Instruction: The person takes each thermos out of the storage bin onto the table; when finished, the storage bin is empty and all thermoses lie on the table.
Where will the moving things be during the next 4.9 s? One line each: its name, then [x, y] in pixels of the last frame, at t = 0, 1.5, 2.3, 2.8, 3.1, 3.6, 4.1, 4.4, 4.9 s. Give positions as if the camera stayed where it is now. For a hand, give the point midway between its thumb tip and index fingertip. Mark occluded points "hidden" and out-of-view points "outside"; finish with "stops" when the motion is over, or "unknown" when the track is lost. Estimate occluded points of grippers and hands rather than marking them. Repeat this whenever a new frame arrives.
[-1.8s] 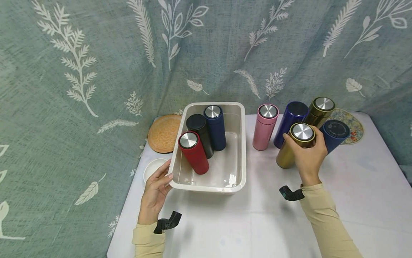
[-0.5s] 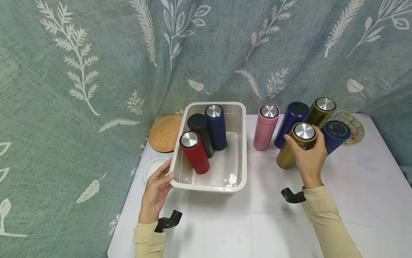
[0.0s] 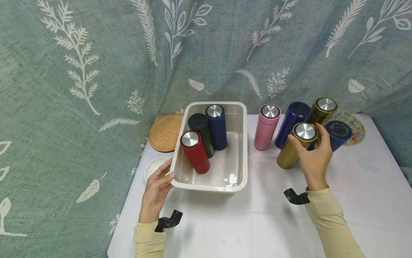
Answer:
right hand: [294, 130] [257, 110] [211, 129] [196, 133] [191, 138] [187, 139] [183, 143] [183, 146] [182, 147]

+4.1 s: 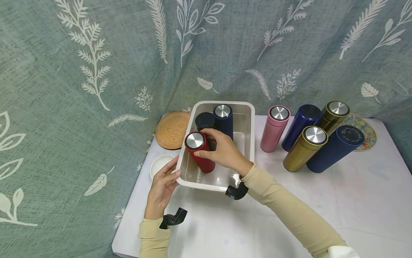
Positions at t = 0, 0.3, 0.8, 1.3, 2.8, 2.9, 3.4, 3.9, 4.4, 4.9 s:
red thermos with silver cap: [201, 152] [201, 153] [202, 154] [204, 155] [209, 160] [209, 161] [210, 159] [215, 153] [230, 142] [254, 131]
right hand: [190, 142] [191, 145] [189, 146] [190, 147] [194, 152] [194, 152] [196, 149] [200, 145] [216, 132] [244, 117]

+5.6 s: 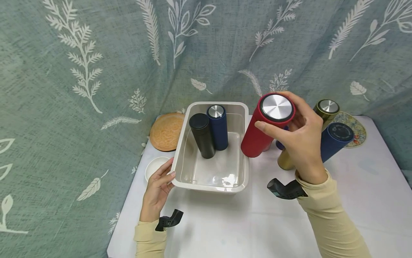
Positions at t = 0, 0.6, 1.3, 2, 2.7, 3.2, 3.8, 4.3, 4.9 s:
red thermos with silver cap: [266, 127] [273, 129] [268, 139] [269, 144] [267, 148] stops
right hand: [260, 109] [265, 112] [260, 122] [260, 130] stops

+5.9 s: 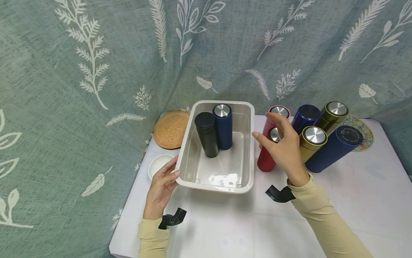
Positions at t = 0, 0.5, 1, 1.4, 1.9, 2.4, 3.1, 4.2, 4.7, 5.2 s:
right hand: [253, 124] [239, 121] [233, 120] [227, 121] [222, 117] [219, 115] [214, 114] [215, 115] [217, 116] [219, 115]

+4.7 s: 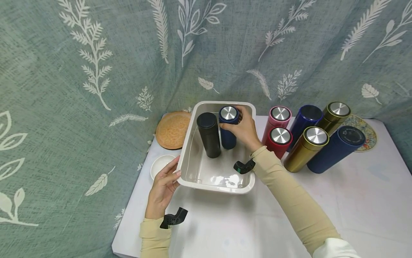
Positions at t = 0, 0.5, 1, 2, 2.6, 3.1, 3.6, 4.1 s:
matte navy thermos with silver cap: [229, 128] [231, 127] [231, 128] [238, 124] [247, 127] [255, 138] [272, 146] [283, 150]
right hand: [218, 116] [220, 115] [221, 113] [228, 105] [238, 109] [247, 122] [268, 129] [284, 131]

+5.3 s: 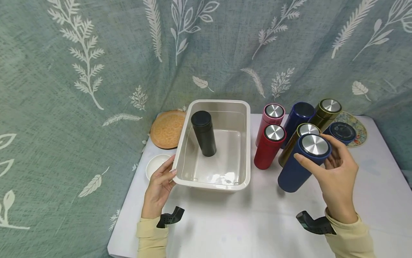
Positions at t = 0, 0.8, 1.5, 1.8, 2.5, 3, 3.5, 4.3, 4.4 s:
right hand: [301, 145] [302, 153] [306, 155] [307, 155] [307, 155] [310, 148] [305, 136] [247, 135] [244, 135]

